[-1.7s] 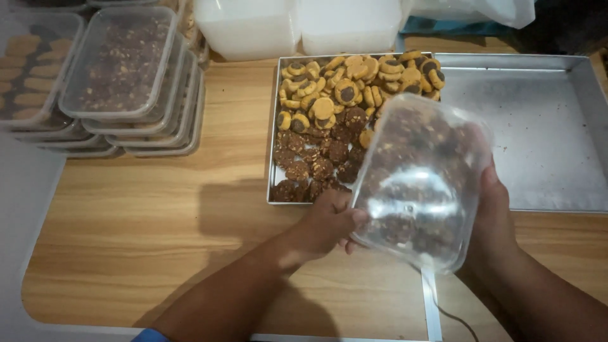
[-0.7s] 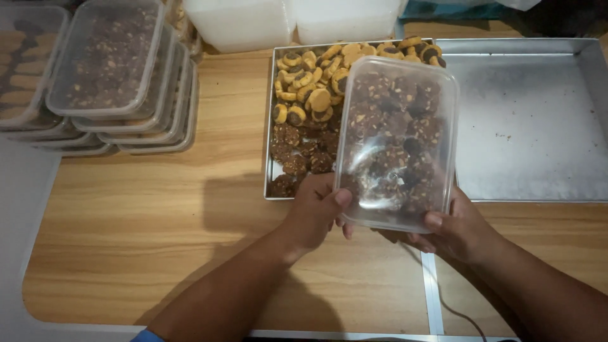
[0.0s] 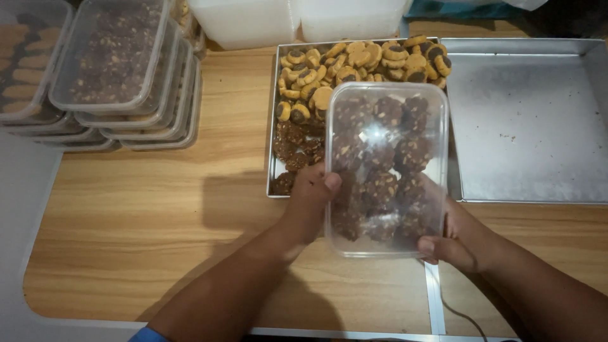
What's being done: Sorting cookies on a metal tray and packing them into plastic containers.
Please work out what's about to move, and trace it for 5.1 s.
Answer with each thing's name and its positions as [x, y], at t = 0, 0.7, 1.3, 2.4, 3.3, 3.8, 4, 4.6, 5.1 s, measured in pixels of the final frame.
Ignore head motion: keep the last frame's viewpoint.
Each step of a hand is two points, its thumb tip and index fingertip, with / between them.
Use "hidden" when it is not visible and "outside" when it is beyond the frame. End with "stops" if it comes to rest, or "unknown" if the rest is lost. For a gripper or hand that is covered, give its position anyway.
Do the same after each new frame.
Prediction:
clear lidded container of chocolate nut cookies: [387, 169] [404, 210] [382, 254] [399, 269] [341, 231] [249, 248] [127, 249] [65, 231] [57, 224]
left hand: [337, 175]/[337, 188] [366, 189]/[378, 194] [338, 166]/[341, 189] [367, 192]/[379, 200] [327, 301]/[311, 243] [222, 281]/[211, 252] [156, 295]/[86, 286] [103, 264]/[31, 258] [47, 288]/[31, 255]
right hand: [447, 199]/[402, 174] [451, 203]/[388, 173] [425, 246]/[373, 207] [435, 188]/[398, 218] [426, 212]/[373, 193] [401, 253]/[351, 246] [395, 259]/[352, 251] stops

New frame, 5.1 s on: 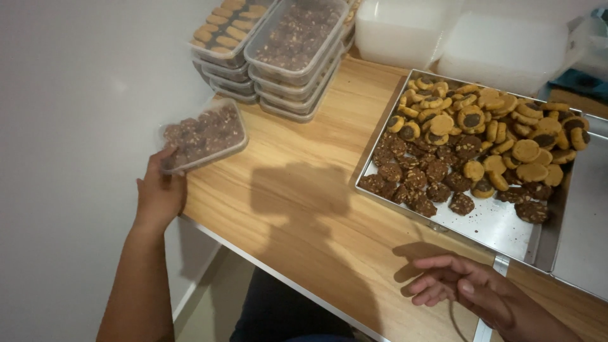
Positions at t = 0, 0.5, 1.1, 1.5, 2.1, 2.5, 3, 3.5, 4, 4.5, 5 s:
left hand: [178, 176]/[178, 150] [202, 174]/[180, 159] [223, 159]/[201, 162] [231, 167]/[208, 151] [241, 161]/[217, 133] [247, 150]/[223, 120] [262, 140]/[258, 130] [418, 80]/[416, 76] [389, 26]/[394, 26] [388, 11]/[400, 3] [598, 136]/[563, 135]
right hand: [459, 284]/[417, 265] [458, 284]/[416, 265] [458, 284]/[416, 265] [456, 278]/[414, 266] [455, 278]/[414, 265] [458, 284]/[415, 265] [452, 279]/[412, 262] [448, 275]/[413, 260] [445, 271]/[412, 258] [452, 276]/[414, 263] [449, 274]/[414, 271]

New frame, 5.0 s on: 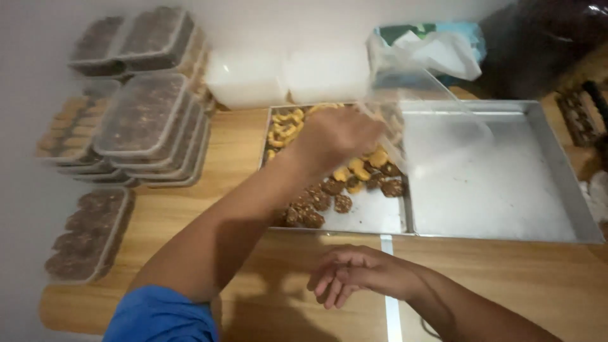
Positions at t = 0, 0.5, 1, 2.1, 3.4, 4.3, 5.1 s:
clear open plastic container: [427, 122] [437, 175] stops
left hand: [381, 128]/[366, 133] [394, 169]/[402, 184] [385, 180]/[415, 172] [337, 224]/[326, 212] [339, 197]/[329, 165] [360, 250]/[365, 198] [353, 216]/[330, 184]
right hand: [333, 276]/[313, 284] [338, 295]/[317, 292] [341, 289]/[315, 285] [338, 253]/[335, 207] [362, 227]/[356, 202] [371, 205]/[371, 189] [373, 202]/[372, 194]

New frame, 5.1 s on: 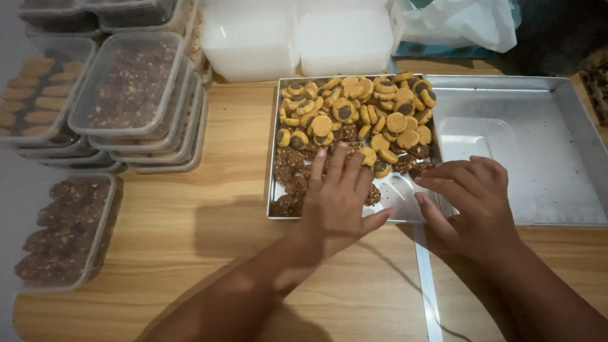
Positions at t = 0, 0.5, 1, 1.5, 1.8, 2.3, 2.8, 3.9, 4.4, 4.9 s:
yellow cookie with chocolate center: hidden hidden hidden hidden hidden [361, 87] [498, 108] [455, 143] hidden hidden
left hand: [395, 209]/[365, 172] [409, 245]/[388, 204] [402, 230]/[379, 194] [396, 230]/[379, 198] [394, 230]/[378, 197] stops
right hand: [419, 193]/[419, 184] [440, 189]/[426, 199] [426, 193]/[425, 192] [418, 150]/[413, 135] [374, 99]/[369, 83] [366, 96]/[366, 85] [504, 107]/[505, 108] [461, 135]/[454, 136] [402, 132]/[396, 120] [395, 132]/[393, 120]

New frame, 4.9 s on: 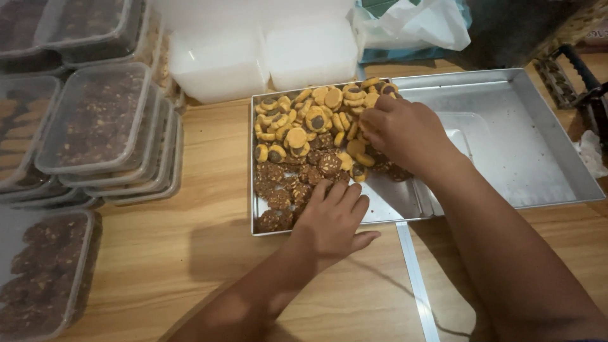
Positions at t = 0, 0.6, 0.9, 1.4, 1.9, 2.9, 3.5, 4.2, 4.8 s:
yellow cookie with chocolate center: [366, 123] [454, 118] [455, 131] [448, 140] [441, 140] stops
yellow cookie with chocolate center: hidden hidden hidden hidden hidden [391, 92] [411, 108] [406, 108] [457, 120]
left hand: [380, 235]/[362, 201] [380, 234]/[362, 200] [381, 234]/[361, 201] [381, 232]/[362, 203] [351, 164]/[336, 143] [311, 133]/[302, 113] [295, 137]/[291, 137] [299, 144]/[288, 132] [301, 144]/[297, 132]
right hand: [370, 135]/[368, 124] [457, 113]/[457, 121] [455, 131]/[457, 138] [457, 130]/[451, 132] [483, 117]/[497, 111] [411, 115]/[394, 101] [415, 114]/[412, 100] [407, 110]/[408, 103] [456, 128]/[458, 121]

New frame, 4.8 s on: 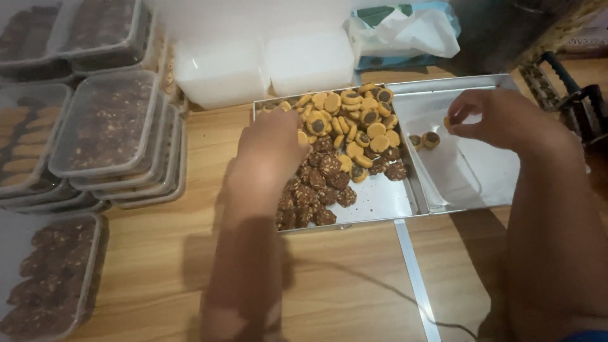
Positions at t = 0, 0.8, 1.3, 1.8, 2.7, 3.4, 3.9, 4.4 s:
clear open plastic container: [447, 160] [447, 160] [447, 160] [447, 160] [448, 157] [454, 172] stops
yellow cookie with chocolate center: [449, 123] [438, 152] [458, 137] stops
left hand: [303, 146]/[299, 135] [319, 150]/[307, 134] [319, 152]/[308, 133] [321, 152]/[310, 132] [322, 153]/[310, 134] [321, 153]/[312, 128] [322, 152]/[310, 130] [317, 153]/[309, 138]
right hand: [449, 130]/[451, 123] [432, 164]/[432, 155] [451, 142]/[456, 140] [451, 147]/[451, 140] [461, 132]/[463, 109] [447, 152]/[462, 135] [418, 154]/[434, 134] [423, 134]/[436, 107]

